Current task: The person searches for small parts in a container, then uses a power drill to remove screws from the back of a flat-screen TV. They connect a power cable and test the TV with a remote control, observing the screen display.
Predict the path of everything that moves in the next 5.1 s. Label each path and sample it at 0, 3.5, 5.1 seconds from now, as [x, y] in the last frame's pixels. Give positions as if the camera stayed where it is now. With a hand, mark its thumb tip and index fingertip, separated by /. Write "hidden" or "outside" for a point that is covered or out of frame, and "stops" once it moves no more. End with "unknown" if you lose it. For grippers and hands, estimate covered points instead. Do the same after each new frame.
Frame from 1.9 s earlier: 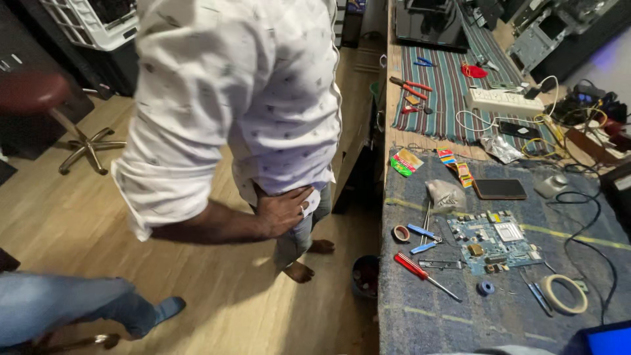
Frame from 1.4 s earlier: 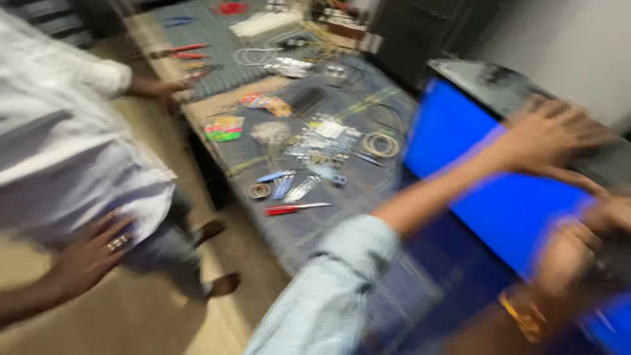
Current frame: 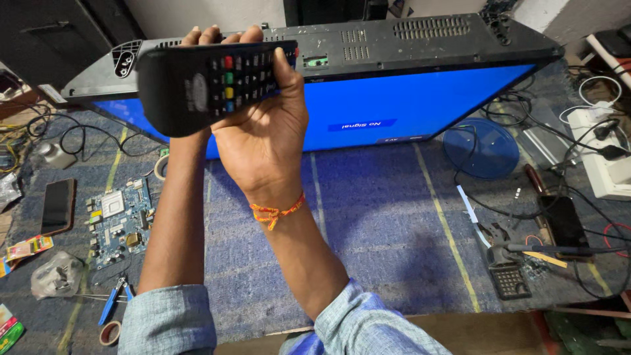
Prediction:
black remote with dark buttons: [219, 84] [388, 226] [431, 270]
flat-screen TV: [320, 99] [292, 99] [406, 137]
left hand: [248, 72]/[244, 39] [275, 72]/[238, 24] [380, 178]/[376, 142]
right hand: [286, 56]/[262, 41] [365, 219]/[372, 207] [418, 274]/[432, 260]

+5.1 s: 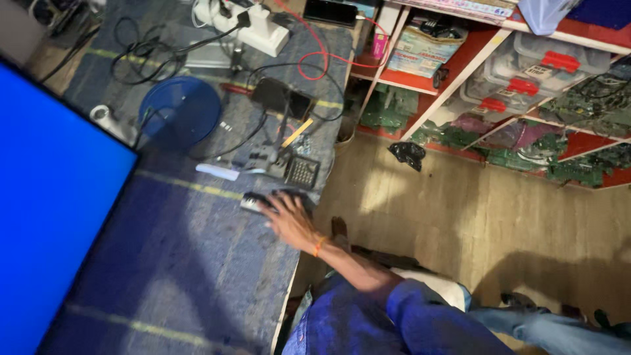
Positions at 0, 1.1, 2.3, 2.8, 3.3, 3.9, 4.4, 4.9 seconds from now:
black remote with dark buttons: [276, 204] hidden [249, 231] stops
black remote with white buttons: hidden hidden [172, 251] [121, 326] outside outside stops
flat-screen TV: [44, 212] [151, 119] outside hidden hidden outside outside outside
left hand: [90, 270]/[25, 255] [267, 145]/[238, 142] outside unknown
right hand: [267, 226]/[260, 208] [424, 59]/[431, 51] [194, 297]/[173, 257] [150, 351]/[123, 326] outside outside outside outside

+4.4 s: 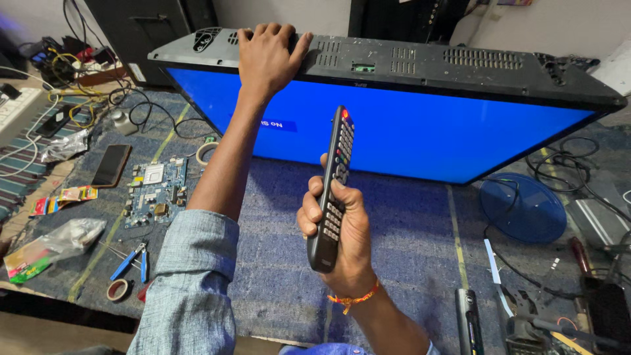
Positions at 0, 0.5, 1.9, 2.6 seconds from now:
right hand: [338, 181]/[324, 158] [342, 183]/[327, 160] [319, 221]/[318, 181] [334, 191]/[323, 163]

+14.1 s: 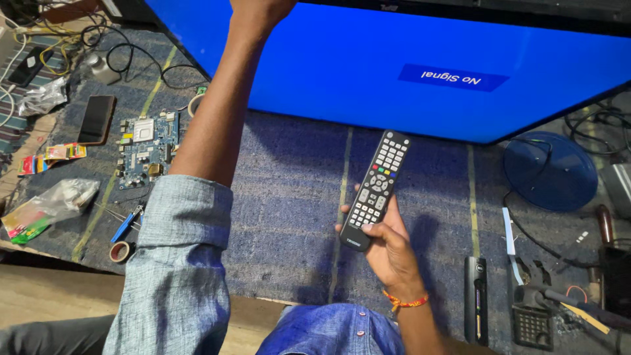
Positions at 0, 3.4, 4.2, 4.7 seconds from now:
black remote with white buttons: [376, 189] [366, 220] [381, 154] [369, 137]
right hand: [365, 228]/[374, 177] [357, 266]/[364, 195] [388, 161]/[373, 135] [377, 134]/[361, 102]

